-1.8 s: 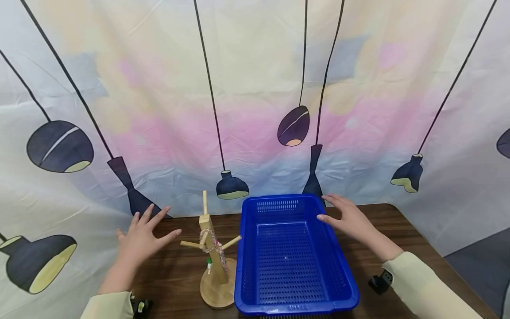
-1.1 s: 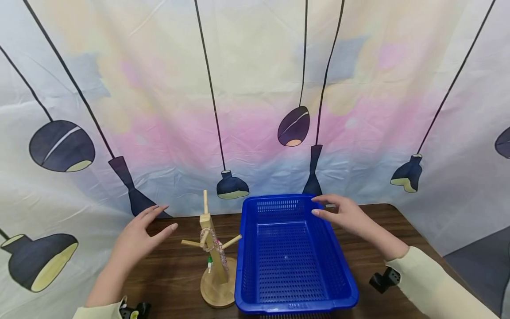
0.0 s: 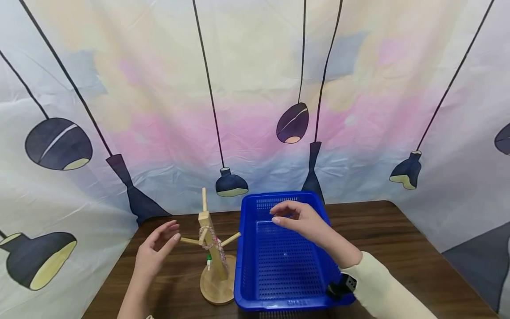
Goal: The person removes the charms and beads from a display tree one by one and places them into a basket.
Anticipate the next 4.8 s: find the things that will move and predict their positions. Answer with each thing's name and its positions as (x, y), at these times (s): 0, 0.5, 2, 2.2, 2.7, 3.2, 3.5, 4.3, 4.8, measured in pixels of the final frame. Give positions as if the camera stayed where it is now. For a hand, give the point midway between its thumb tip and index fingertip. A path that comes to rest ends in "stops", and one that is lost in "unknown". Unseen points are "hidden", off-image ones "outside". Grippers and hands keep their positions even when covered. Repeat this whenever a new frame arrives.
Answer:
left hand: (171, 228) (176, 235) (182, 240) stops
right hand: (266, 216) (246, 225) (208, 230) (205, 230) (202, 230) (201, 232) (201, 233) (199, 236) (198, 239)

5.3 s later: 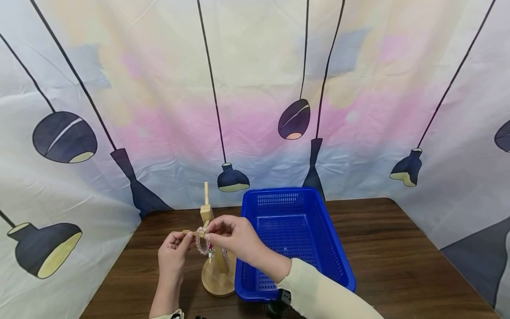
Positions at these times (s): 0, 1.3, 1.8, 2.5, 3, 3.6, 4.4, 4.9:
pink bead bracelet with charms: (204, 241) (231, 247) (248, 246) (256, 241) (258, 247) (260, 251) (261, 246) (262, 245)
right hand: (199, 236) (226, 240) (242, 239) (250, 235) (252, 241) (254, 246) (254, 240) (256, 237)

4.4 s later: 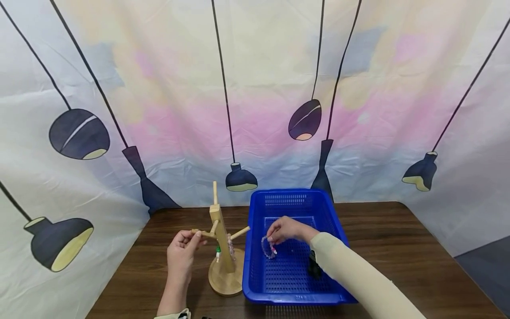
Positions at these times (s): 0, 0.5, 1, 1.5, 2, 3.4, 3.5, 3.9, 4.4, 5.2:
right hand: (261, 240) (263, 238) (265, 236) (266, 239) (267, 239) (267, 238) (267, 238) (266, 229) (258, 221) (244, 228)

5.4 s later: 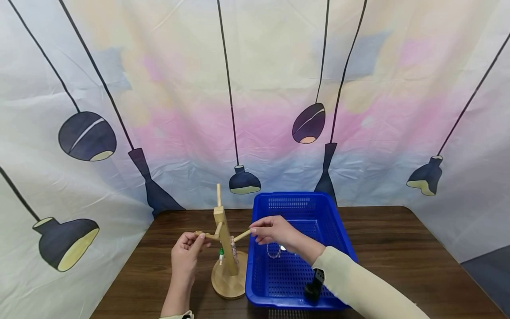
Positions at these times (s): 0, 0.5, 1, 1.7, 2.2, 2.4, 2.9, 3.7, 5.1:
left hand: (197, 236) (197, 235) (200, 229) (211, 219) (220, 223) (221, 222) (220, 220) (189, 213) (189, 210)
right hand: (244, 231) (243, 234) (240, 247) (225, 260) (214, 263) (213, 263) (213, 263) (213, 263) (223, 256)

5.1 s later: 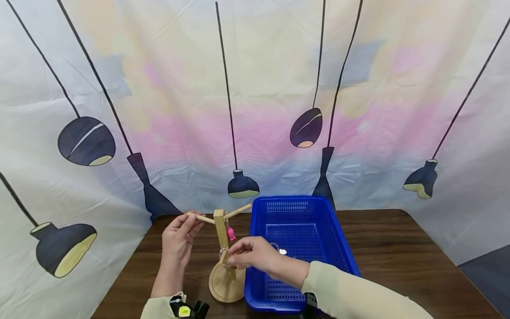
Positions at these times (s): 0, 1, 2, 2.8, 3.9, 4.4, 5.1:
pale bead bracelet with silver charm: (226, 259) (226, 260) (224, 265) (225, 268) (224, 275) (223, 277) (237, 255)
right hand: (222, 260) (223, 255) (217, 258) (217, 261) (214, 266) (213, 266) (229, 245)

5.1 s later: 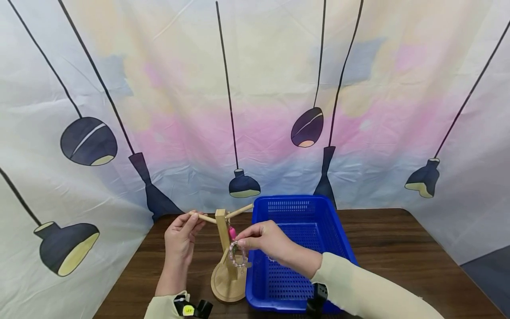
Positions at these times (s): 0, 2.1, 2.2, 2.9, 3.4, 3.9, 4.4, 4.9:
pale bead bracelet with silver charm: (237, 254) (271, 267) (271, 269) (274, 272) (278, 265) stops
right hand: (230, 244) (262, 259) (262, 260) (265, 262) (271, 257) stops

